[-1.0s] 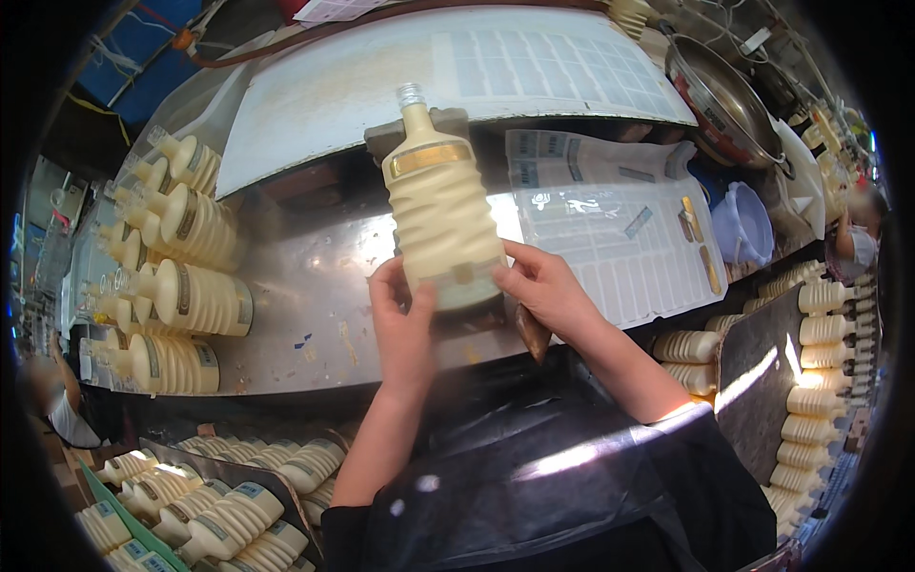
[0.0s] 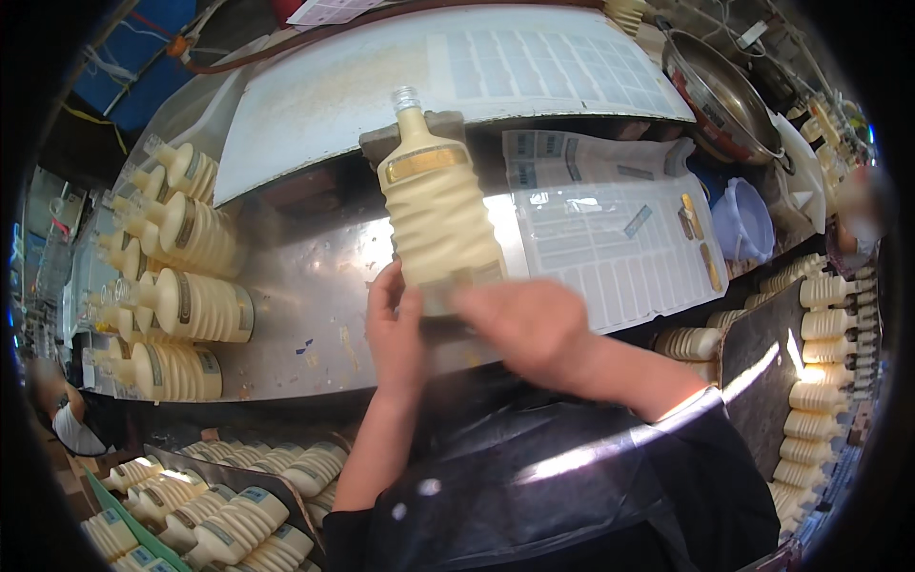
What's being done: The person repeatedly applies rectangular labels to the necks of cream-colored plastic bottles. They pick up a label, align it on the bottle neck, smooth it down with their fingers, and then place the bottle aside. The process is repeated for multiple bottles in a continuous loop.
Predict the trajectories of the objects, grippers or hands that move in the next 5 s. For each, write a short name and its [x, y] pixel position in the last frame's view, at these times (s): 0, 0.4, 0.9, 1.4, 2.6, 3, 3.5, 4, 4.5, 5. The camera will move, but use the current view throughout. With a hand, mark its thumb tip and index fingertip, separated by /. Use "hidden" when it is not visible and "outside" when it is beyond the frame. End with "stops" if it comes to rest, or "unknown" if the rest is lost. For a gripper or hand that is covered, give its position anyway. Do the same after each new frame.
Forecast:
brown flat scraper: [515, 306] [507, 294] [507, 304] [492, 304] [518, 291] [502, 301] [521, 307] [523, 301] [524, 296] [526, 291]
left hand: [417, 289]/[402, 261] [430, 285]/[393, 259] [437, 304]/[397, 262] [478, 302]/[434, 256] [431, 280]/[398, 251] [425, 278]/[398, 250] [410, 280]/[397, 250] [399, 278]/[400, 250] [370, 277]/[399, 254] [435, 288]/[402, 256]
right hand: [499, 294]/[482, 267] [517, 281]/[522, 261] [518, 286]/[519, 261] [500, 299]/[500, 270] [521, 280]/[525, 254] [513, 286]/[516, 259] [522, 291]/[520, 273] [452, 336]/[443, 319] [425, 352]/[420, 341] [525, 275]/[534, 264]

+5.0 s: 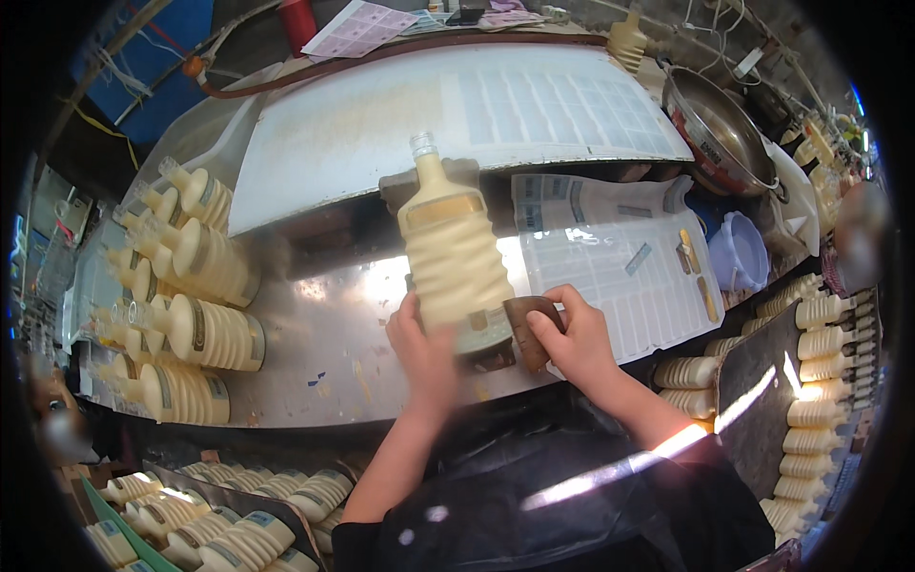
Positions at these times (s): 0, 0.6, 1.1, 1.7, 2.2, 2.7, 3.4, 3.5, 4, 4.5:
brown flat scraper: [532, 329] [534, 295] [540, 374] [600, 351] [580, 282] [579, 314] [572, 393] [561, 386] [531, 303] [508, 282]
rectangular label strip: [575, 200] [575, 200] [575, 200] [575, 200] [584, 258] [590, 324] [534, 286] [521, 278] [429, 222] [420, 210]
left hand: [446, 325]/[413, 293] [448, 340]/[408, 295] [467, 330]/[425, 286] [466, 347]/[480, 299] [515, 365]/[531, 346] [554, 364]/[571, 353] [507, 316]/[506, 306] [489, 309]/[487, 303] [414, 246]/[413, 239] [412, 235]/[408, 234]
right hand: [532, 314]/[540, 303] [543, 282]/[533, 268] [507, 311]/[481, 291] [593, 305]/[593, 299] [585, 249]/[575, 223] [584, 381]/[584, 354] [537, 326]/[512, 292] [530, 319]/[507, 269] [463, 257]/[456, 211] [464, 218]/[465, 229]

